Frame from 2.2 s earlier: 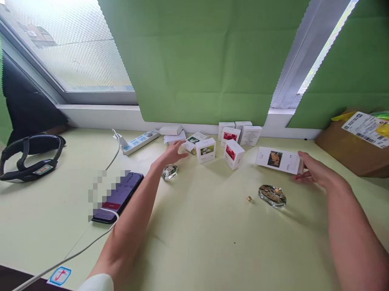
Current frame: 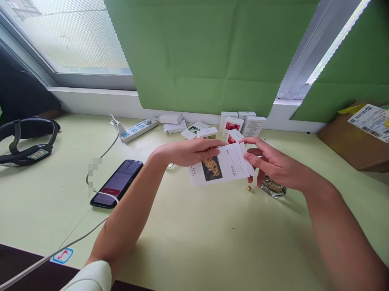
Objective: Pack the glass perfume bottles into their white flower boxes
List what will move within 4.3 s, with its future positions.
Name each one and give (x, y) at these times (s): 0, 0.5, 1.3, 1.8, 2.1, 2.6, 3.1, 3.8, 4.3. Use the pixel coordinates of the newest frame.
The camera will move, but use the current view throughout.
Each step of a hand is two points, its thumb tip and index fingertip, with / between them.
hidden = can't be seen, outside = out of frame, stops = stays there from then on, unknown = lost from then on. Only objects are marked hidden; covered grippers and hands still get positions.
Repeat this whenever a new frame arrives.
white box with orange flower picture: (221, 165) (222, 163) (189, 183) (189, 183) (189, 183) (212, 178) (229, 166) (234, 165) (240, 165)
left hand: (221, 153)/(232, 148) (223, 150)/(234, 147) (233, 176)/(239, 148) (216, 163)/(215, 153) (215, 176)/(214, 159) (220, 191)/(219, 169) (230, 185)/(236, 153) (230, 184)/(240, 153) (239, 187)/(251, 147)
right hand: (246, 154)/(236, 140) (246, 155)/(238, 141) (246, 149)/(242, 148) (200, 190)/(199, 169) (213, 195)/(206, 177) (239, 164)/(234, 159) (244, 162)/(235, 146) (245, 164)/(237, 144) (249, 161)/(237, 146)

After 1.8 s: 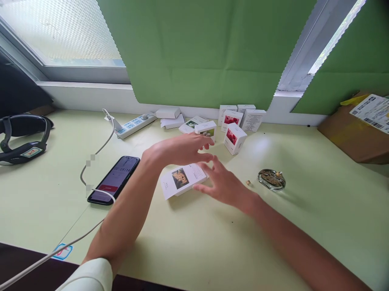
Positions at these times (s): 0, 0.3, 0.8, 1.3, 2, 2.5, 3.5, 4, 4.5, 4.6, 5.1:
white box with orange flower picture: (184, 179) (184, 179) (210, 173) (227, 160) (232, 160) (238, 159) (206, 178) (204, 181) (204, 186) (204, 187) (204, 193)
left hand: (214, 157)/(212, 148) (213, 171)/(212, 154) (218, 186)/(218, 164) (228, 180)/(235, 147) (229, 179)/(239, 147) (237, 182)/(249, 141) (183, 126)/(183, 116) (193, 135)/(189, 120) (189, 132)/(186, 119) (188, 135)/(185, 121) (189, 138)/(189, 125)
right hand: (198, 185)/(197, 164) (211, 190)/(204, 172) (238, 159)/(233, 154) (242, 156)/(233, 140) (243, 158)/(235, 138) (248, 155)/(235, 140) (216, 181)/(217, 166) (200, 199)/(209, 171) (200, 192)/(208, 166) (200, 189)/(208, 164) (203, 197)/(210, 174)

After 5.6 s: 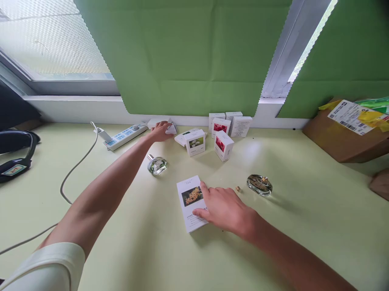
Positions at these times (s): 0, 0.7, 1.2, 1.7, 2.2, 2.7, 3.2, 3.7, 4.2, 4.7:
oval glass perfume bottle with gold neck: (260, 185) (260, 185) (262, 182) (256, 178) (251, 179) (246, 182) stops
small gold spray nozzle: (238, 188) (238, 188) (238, 188) (238, 179) (237, 170) (246, 171) (246, 174) (247, 176) stops
left hand: (175, 134)/(172, 121) (167, 126)/(167, 122) (229, 188)/(236, 181) (236, 191)/(238, 192) (238, 172)/(241, 172) (248, 173)/(252, 174) (252, 176)/(256, 178) (250, 180)/(256, 179) (249, 184)/(257, 179) (248, 187)/(255, 177)
right hand: (196, 211)/(202, 185) (273, 183)/(268, 163) (258, 190)/(253, 179) (254, 184)/(251, 174) (249, 183)/(246, 172) (244, 185)/(243, 177) (242, 186)/(240, 177) (242, 186)/(240, 175) (242, 187)/(241, 180) (243, 187)/(240, 179)

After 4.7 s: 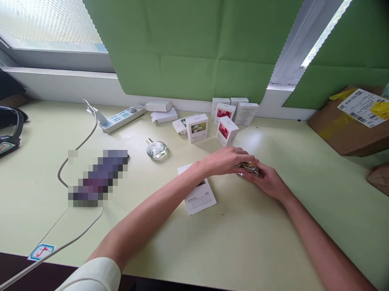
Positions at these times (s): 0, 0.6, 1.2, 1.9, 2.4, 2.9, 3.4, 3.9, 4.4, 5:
white box with dark green flower picture: (181, 125) (181, 125) (181, 125) (181, 125) (181, 125) (181, 125) (181, 125) (181, 125) (182, 116) (186, 113)
left hand: (251, 173)/(258, 164) (250, 170)/(259, 163) (250, 170)/(258, 163) (250, 170)/(258, 164) (250, 170)/(258, 164) (250, 166)/(260, 155) (225, 127)/(228, 126) (163, 116)/(161, 115) (184, 130)/(176, 113) (184, 129)/(188, 127)
right hand: (245, 173)/(242, 166) (244, 173)/(242, 167) (244, 173)/(242, 168) (244, 173)/(242, 168) (244, 173)/(242, 168) (244, 173)/(242, 163) (248, 175)/(246, 160) stops

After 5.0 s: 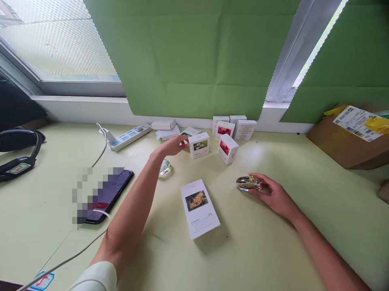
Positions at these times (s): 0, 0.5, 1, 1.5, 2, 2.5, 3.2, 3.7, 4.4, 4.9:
gold cylindrical perfume cap: hidden (185, 148) (181, 138) (190, 123) (240, 156) (252, 171) (252, 179) stops
left hand: (187, 146)/(191, 144) (191, 154)/(191, 154) (184, 144)/(188, 139) (196, 126)/(201, 120) (246, 158)/(251, 154) (258, 171)/(264, 169) (260, 174)/(262, 178) (258, 171)/(260, 177) stops

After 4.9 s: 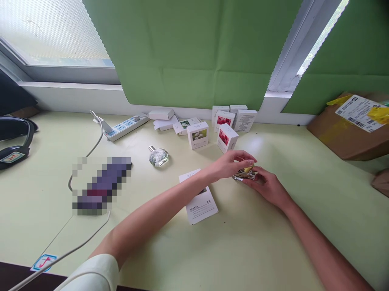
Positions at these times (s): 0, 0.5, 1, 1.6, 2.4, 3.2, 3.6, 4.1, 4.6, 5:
white box with orange flower picture: (199, 200) (199, 200) (199, 200) (199, 200) (200, 197) (221, 169) (217, 164) (221, 170) (217, 178) (217, 178)
oval glass perfume bottle with gold neck: (245, 175) (245, 174) (243, 173) (243, 173) (243, 173) (243, 173) (246, 171) (254, 166) (259, 163) (259, 163)
gold cylindrical perfume cap: (249, 169) (248, 168) (248, 166) (249, 166) (248, 166) (249, 166) (251, 164) (262, 157) (267, 155) (266, 156)
left hand: (258, 162)/(257, 164) (258, 161)/(257, 164) (252, 153)/(250, 153) (199, 165)/(197, 163) (200, 179)/(212, 166) (204, 156)/(213, 154) (210, 143)/(209, 148) (218, 155)/(220, 152) (195, 141)/(197, 139) (181, 116)/(180, 112)
right hand: (245, 179)/(244, 171) (245, 179)/(244, 172) (246, 178)/(244, 166) (246, 179)/(244, 169) (246, 179)/(243, 168) (247, 178)/(244, 170) (248, 175)/(247, 167) (256, 168)/(255, 162) (261, 166)/(262, 160) (260, 166)/(261, 161)

